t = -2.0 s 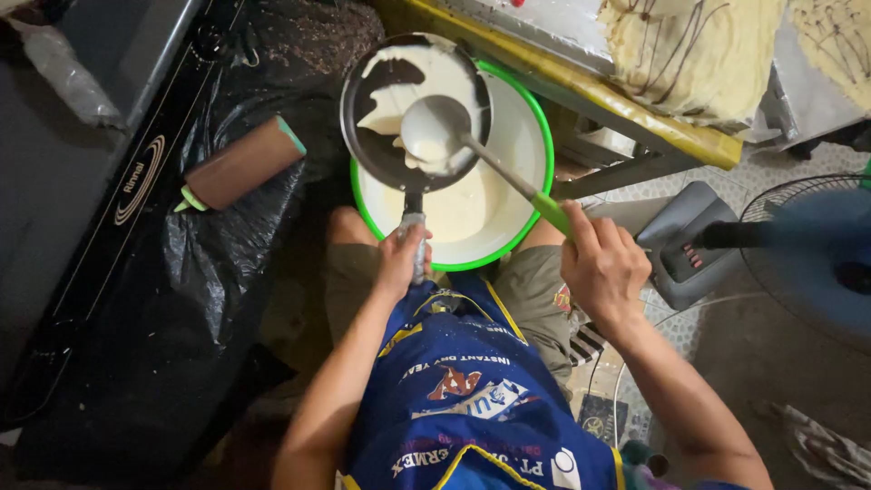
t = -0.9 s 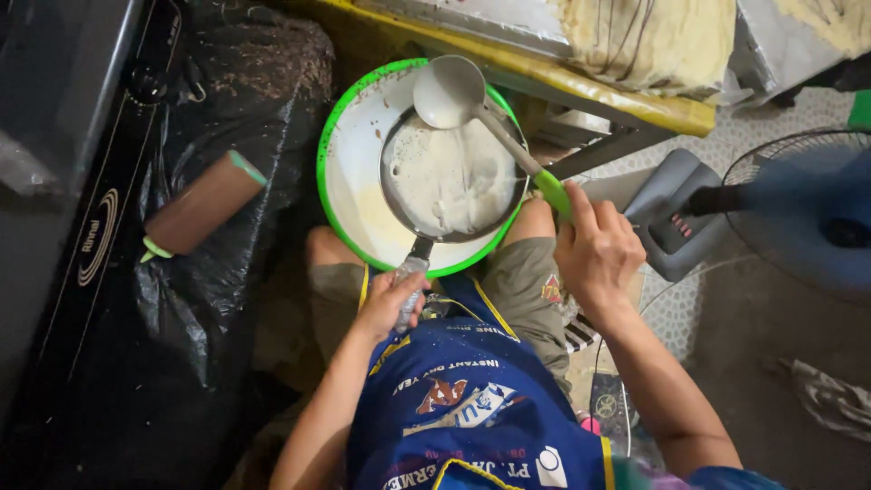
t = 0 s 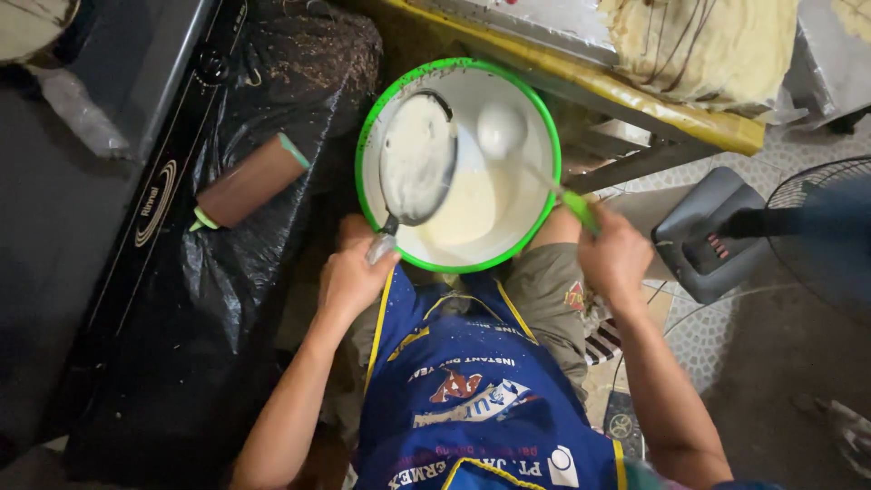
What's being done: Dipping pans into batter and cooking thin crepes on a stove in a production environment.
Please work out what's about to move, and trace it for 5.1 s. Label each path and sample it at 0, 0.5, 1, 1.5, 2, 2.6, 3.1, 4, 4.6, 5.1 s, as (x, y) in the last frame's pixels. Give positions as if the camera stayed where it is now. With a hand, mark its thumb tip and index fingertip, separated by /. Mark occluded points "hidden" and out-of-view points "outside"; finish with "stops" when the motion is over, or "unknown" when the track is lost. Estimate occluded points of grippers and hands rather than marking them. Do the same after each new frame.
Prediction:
dark frying pan with taped handle: (418, 159) (435, 184) (433, 188) outside outside outside stops
dark frying pan with taped handle: (30, 27) (30, 27) (30, 27) outside (547, 41) outside (492, 60) (87, 265) (477, 213) (463, 197)
ladle with green handle: (542, 177) (500, 249) stops
squeeze bottle of chocolate sauce: (252, 181) (252, 181) (252, 181) (252, 181) (252, 181) (252, 181) (252, 181) (285, 170) (518, 188) (525, 244)
left hand: (401, 254)/(381, 250) (398, 264)/(374, 271) (444, 270)/(451, 287) (108, 107)/(141, 121) (28, 106)/(82, 112) (272, 266)/(255, 289) (392, 261)/(377, 261) (245, 380)/(247, 380) (442, 305)/(434, 322) (439, 296)/(431, 315)
right hand: (586, 233)/(589, 211) (531, 285)/(523, 262) (99, 123)/(119, 132) (306, 36)/(272, 42) (608, 167)/(568, 161) (705, 78)/(725, 21) unknown

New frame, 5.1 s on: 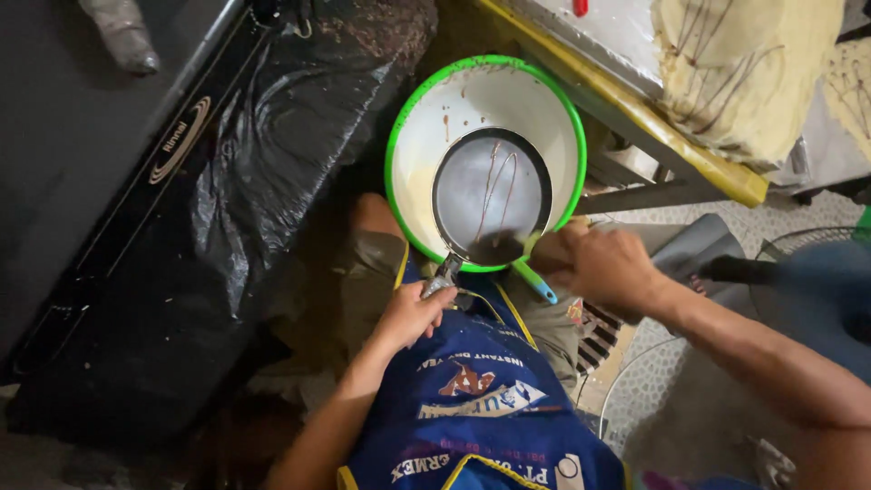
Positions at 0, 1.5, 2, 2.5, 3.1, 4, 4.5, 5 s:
dark frying pan with taped handle: (491, 197) (455, 156) (471, 169) (437, 145) (487, 133) (532, 178) (466, 159) (516, 202)
ladle with green handle: (531, 278) (545, 220) (550, 215) (539, 168) (530, 200) (542, 193) (553, 201) (504, 252)
squeeze bottle of chocolate sauce: (558, 253) (271, 130) stops
left hand: (453, 291)/(441, 308) (401, 255)/(377, 264) (429, 239)/(419, 260) (411, 221)/(410, 248) (464, 222)/(464, 247) (477, 272)/(470, 290) (430, 246)/(407, 247) (414, 271)/(404, 261)
right hand: (548, 271)/(566, 230) (586, 253)/(594, 240) (610, 272)/(618, 243) (592, 239)/(600, 207) (592, 274)/(598, 243) (595, 269)/(607, 239) (594, 264)/(604, 247) (535, 284)/(525, 272)

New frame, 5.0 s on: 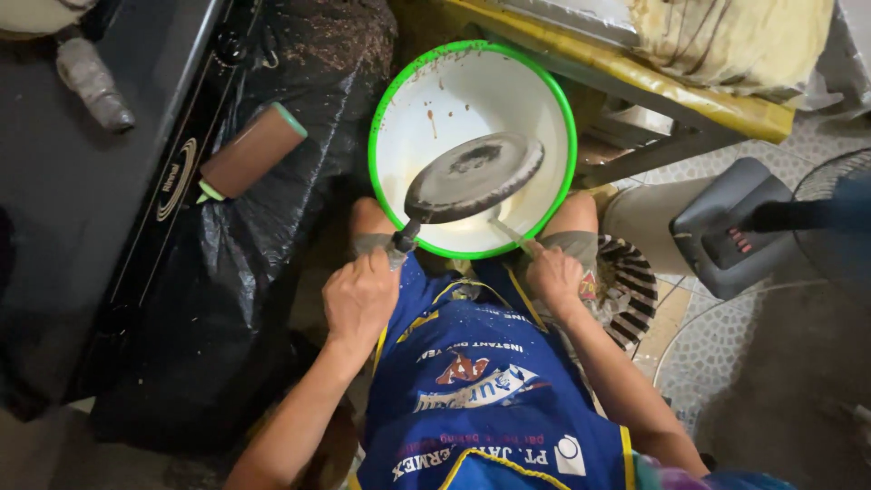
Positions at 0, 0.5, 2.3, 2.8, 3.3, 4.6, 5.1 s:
dark frying pan with taped handle: (474, 178) (448, 180) outside stops
green frying pan with black handle: hidden outside (508, 92) outside outside (326, 208) (478, 197)
squeeze bottle of chocolate sauce: (252, 152) (252, 152) (252, 152) (252, 152) (252, 152) (403, 162) (516, 233)
left hand: (390, 260)/(379, 252) (396, 250)/(398, 258) (22, 314)/(55, 283) unknown
right hand: (537, 260)/(528, 250) (511, 268)/(517, 233) (571, 202)/(574, 218) (701, 64)/(730, 17) (745, 36)/outside (402, 200)/(427, 143) (505, 270)/(534, 239)

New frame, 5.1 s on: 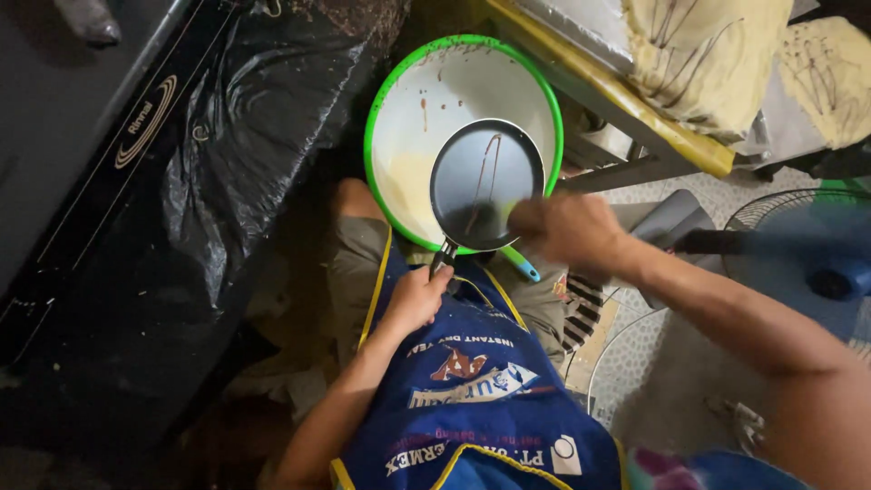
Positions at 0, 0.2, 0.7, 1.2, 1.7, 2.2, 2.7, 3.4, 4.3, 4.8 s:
green frying pan with black handle: (487, 185) (472, 176) outside (294, 141) (440, 148) (455, 150) (420, 130) (483, 159) (515, 164) (523, 171)
ladle with green handle: (519, 261) (519, 261) (519, 261) (519, 261) (518, 206) (528, 195) (511, 154) (502, 188) (535, 154) (495, 230)
squeeze bottle of chocolate sauce: (538, 220) (538, 231) (294, 142) (219, 149) stops
left hand: (449, 270)/(442, 294) (441, 265)/(436, 289) (234, 318)/(257, 331) (329, 283)/(339, 292) (378, 229)/(357, 245) (403, 214)/(392, 237) (380, 199)/(381, 221) (434, 217)/(432, 239) (433, 238)/(430, 260) (407, 237)/(387, 247)
right hand: (519, 256)/(544, 229) (534, 264)/(557, 229) (297, 167)/(275, 140) (455, 238)/(455, 210) (552, 224)/(553, 222) (587, 240)/(587, 215) (560, 220)/(565, 184) (547, 246)/(554, 218) (571, 228)/(582, 207) (522, 262)/(527, 253)

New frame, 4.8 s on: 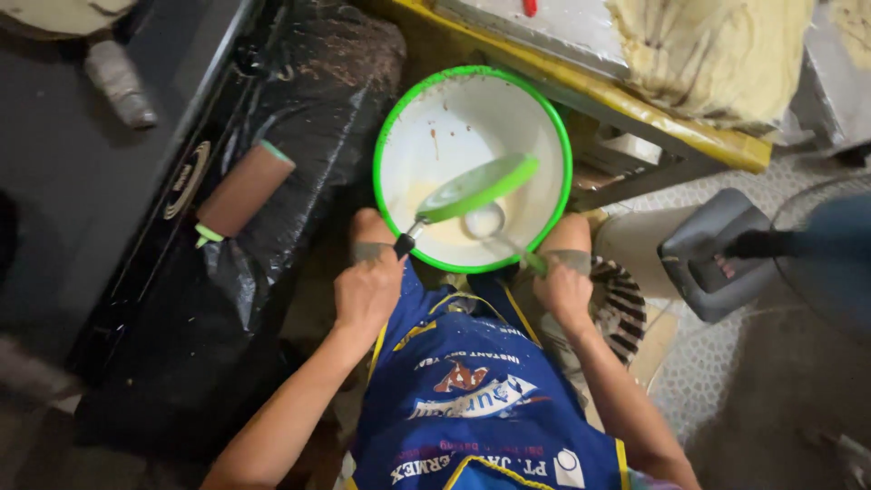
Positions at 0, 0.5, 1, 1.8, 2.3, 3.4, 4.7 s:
dark frying pan with taped handle: (65, 16) (65, 16) (65, 16) outside (651, 30) outside (440, 201)
green frying pan with black handle: (476, 188) (469, 174) (480, 154) outside outside (115, 1) (115, 1)
squeeze bottle of chocolate sauce: (245, 191) (245, 191) (245, 191) (245, 191) (245, 191) (245, 191) (491, 212)
left hand: (404, 257)/(385, 267) (418, 252)/(401, 266) (433, 255)/(425, 271) (145, 56)/(175, 80) (104, 85)/(134, 80) (445, 270)/(444, 278) (423, 297)/(420, 309)
right hand: (537, 276)/(544, 266) (522, 287)/(525, 263) (352, 186)/(343, 168) (362, 3)/(345, 6) (644, 171)/(621, 174) outside (487, 250)/(486, 189)

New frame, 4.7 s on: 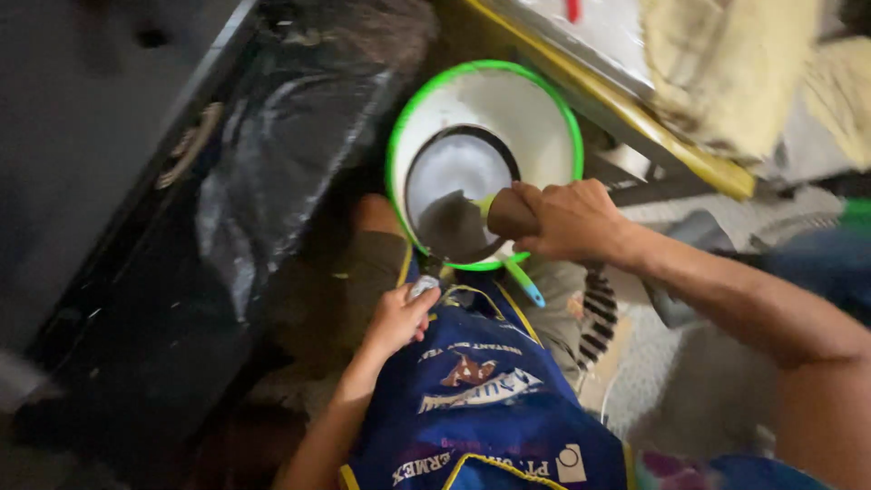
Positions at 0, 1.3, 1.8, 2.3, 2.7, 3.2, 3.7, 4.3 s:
dark frying pan with taped handle: (461, 195) (182, 143) (469, 146) (477, 155) (437, 175) (470, 164) (451, 135) (449, 121)
ladle with green handle: (520, 276) (520, 276) (520, 276) (520, 276) (523, 231) (563, 220) (555, 167) (559, 169)
squeeze bottle of chocolate sauce: (520, 212) (349, 129) (282, 134) stops
left hand: (436, 291)/(429, 302) (300, 292)/(296, 296) (445, 287)/(437, 302) (445, 268)/(428, 285) (405, 267)/(381, 281) (421, 241)/(398, 240) (426, 208)/(417, 227) (458, 241)/(456, 248)
right hand: (517, 250)/(516, 188) (343, 129)/(321, 121) (710, 240)/(714, 265) (542, 274)/(550, 266) (552, 245)/(551, 238) (622, 258)/(622, 236) (616, 230)/(613, 195) (632, 246)/(633, 213)

